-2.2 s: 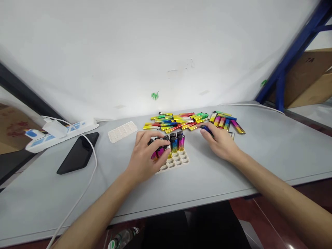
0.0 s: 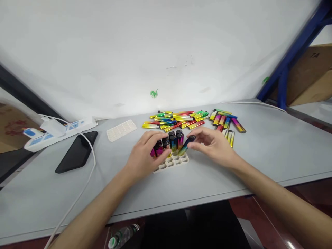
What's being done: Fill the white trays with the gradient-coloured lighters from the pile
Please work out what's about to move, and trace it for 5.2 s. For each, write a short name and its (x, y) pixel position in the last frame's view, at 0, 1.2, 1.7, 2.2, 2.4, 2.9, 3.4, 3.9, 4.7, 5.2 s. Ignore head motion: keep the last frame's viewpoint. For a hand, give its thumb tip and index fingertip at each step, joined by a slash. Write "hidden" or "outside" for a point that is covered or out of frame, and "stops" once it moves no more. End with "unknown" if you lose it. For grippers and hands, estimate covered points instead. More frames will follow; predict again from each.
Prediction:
blue-yellow gradient lighter: (186, 145) (175, 146) stops
red-yellow gradient lighter: (219, 129) (219, 129) (219, 129) (219, 129) (219, 129) (219, 129) (208, 137) (200, 127) (210, 123) (213, 123)
left hand: (167, 149)/(168, 137) (169, 151)/(172, 140) (169, 148)/(172, 144) (167, 146)/(172, 140) (166, 147)/(173, 140) (167, 149)/(173, 142) (169, 150)/(177, 141) stops
right hand: (188, 146)/(188, 138) (184, 146)/(178, 142) (186, 148)/(175, 142) (183, 151)/(172, 142) (189, 146)/(181, 139) (221, 135)/(221, 132) (207, 142)/(213, 143) (203, 132)/(201, 129) (209, 115)/(205, 128) (213, 111)/(210, 127)

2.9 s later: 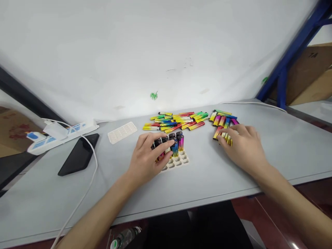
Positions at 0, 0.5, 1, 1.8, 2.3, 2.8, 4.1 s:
red-yellow gradient lighter: (217, 133) (208, 139) (199, 128) (209, 125) (212, 125) (215, 125) (187, 136)
left hand: (167, 150)/(173, 144) (170, 152)/(177, 142) (169, 152)/(176, 143) (169, 153)/(176, 143) (169, 154)/(176, 143) (166, 149)/(167, 135) (167, 153)/(160, 133)
right hand: (221, 136)/(221, 133) (207, 143)/(213, 144) (203, 133)/(201, 130) (209, 117)/(204, 129) (212, 112)/(210, 128) (214, 114)/(215, 131) (190, 144)/(189, 141)

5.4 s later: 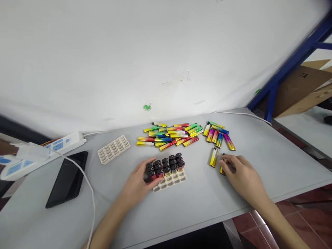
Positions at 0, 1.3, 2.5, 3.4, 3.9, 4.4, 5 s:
white-yellow gradient lighter: (223, 165) (211, 143) (185, 182) (152, 178) stops
white-yellow gradient lighter: (214, 157) (214, 157) (214, 157) (214, 157) (214, 156) (196, 137) (204, 145)
left hand: (159, 176)/(154, 159) (158, 173)/(155, 161) (158, 185)/(154, 155) (158, 181)/(157, 158) stops
right hand: (222, 162)/(222, 159) (212, 132)/(207, 147) (190, 185)/(186, 177) (159, 185)/(156, 176) (210, 154)/(214, 148) (198, 138)/(196, 143) (204, 136)/(201, 151)

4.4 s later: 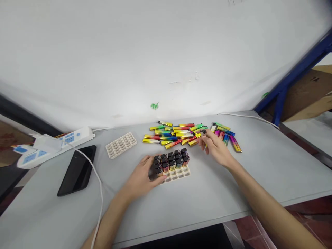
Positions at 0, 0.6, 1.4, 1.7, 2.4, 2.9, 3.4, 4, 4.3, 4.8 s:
white-yellow gradient lighter: (203, 136) (210, 145) (206, 145) (200, 161) (169, 175) (167, 172) stops
white-yellow gradient lighter: (213, 128) (213, 128) (213, 128) (213, 128) (213, 128) (213, 128) (212, 131) (212, 139) (215, 140) (214, 141)
right hand: (204, 137)/(203, 143) (210, 136)/(207, 151) (209, 137)/(200, 147) (200, 160)/(200, 159) (173, 176)/(171, 173) (171, 177)/(169, 172) (208, 134)/(209, 131) (211, 141)/(213, 139) (217, 140)/(216, 140) (215, 135)/(209, 138)

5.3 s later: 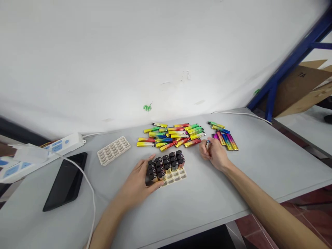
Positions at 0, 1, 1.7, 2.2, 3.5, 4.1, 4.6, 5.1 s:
white-yellow gradient lighter: (209, 145) (193, 172) (169, 175) stops
red-yellow gradient lighter: (216, 138) (216, 138) (216, 138) (216, 138) (214, 143) (212, 150) (213, 148) (198, 160)
right hand: (206, 136)/(207, 151) (189, 173)/(192, 170) (175, 177)/(176, 178) (178, 177)/(174, 170) (210, 142)/(206, 144) (211, 143)/(214, 156) (214, 141)/(212, 154) (197, 162)/(197, 159)

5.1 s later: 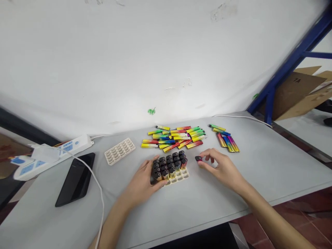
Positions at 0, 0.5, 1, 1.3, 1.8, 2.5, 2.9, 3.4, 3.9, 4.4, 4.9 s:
red-yellow gradient lighter: (200, 160) (179, 171) stops
red-yellow gradient lighter: (221, 140) (221, 140) (221, 140) (220, 139) (211, 143) (220, 142) (219, 147) (218, 148) (205, 158) (187, 170) (186, 168)
right hand: (199, 162)/(198, 159) (183, 176)/(179, 168) (202, 148)/(200, 146) (220, 138)/(223, 138) (210, 145)/(208, 139) (215, 140)/(214, 139) (220, 141)/(221, 154) (220, 142)/(220, 154) (203, 160)/(202, 158) (191, 170)/(189, 163) (191, 170)/(188, 163)

